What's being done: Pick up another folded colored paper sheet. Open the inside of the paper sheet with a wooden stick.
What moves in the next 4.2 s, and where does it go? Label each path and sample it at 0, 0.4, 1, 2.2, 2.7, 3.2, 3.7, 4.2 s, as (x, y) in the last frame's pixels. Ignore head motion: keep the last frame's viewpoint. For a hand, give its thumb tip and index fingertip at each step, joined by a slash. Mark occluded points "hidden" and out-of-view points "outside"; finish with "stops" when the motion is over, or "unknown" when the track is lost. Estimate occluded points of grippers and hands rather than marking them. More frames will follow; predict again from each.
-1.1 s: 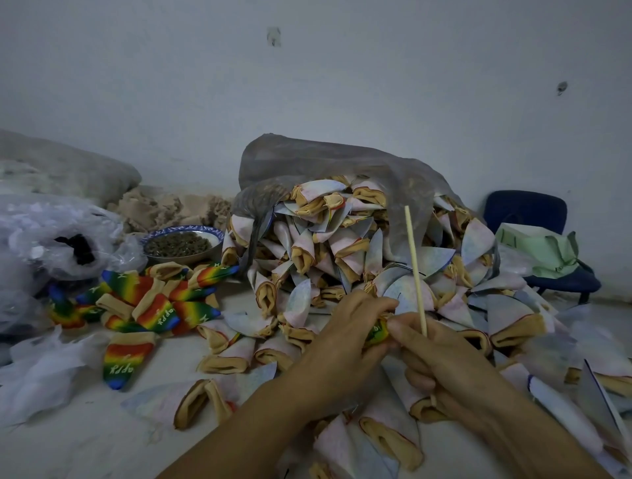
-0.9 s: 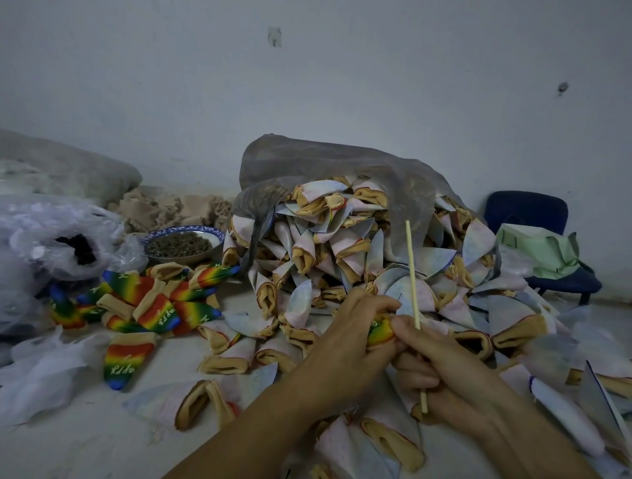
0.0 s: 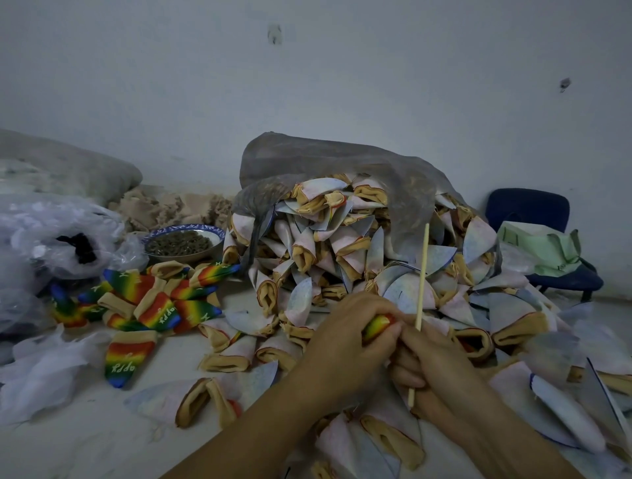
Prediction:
rainbow-colored folded cone sheet: (376, 328) (327, 304) (314, 309) (305, 308) (310, 305) (315, 296) (344, 299) (348, 300)
thin wooden stick: (419, 316) (398, 293) (370, 336) (353, 332) (352, 335) (356, 334) (391, 308) (390, 311)
left hand: (399, 324)/(405, 310) (325, 275)/(336, 268) (319, 275)/(316, 281) (324, 279)/(314, 307) (336, 281)/(349, 322) (335, 275)/(360, 320) (349, 277)/(357, 321) (346, 287)/(361, 299)
right hand: (391, 316)/(381, 327) (391, 310)/(386, 335) (376, 338)/(375, 350) (367, 346)/(366, 361) (356, 341)/(347, 360) (366, 344)/(352, 361) (400, 316)/(410, 331) (400, 322)/(413, 339)

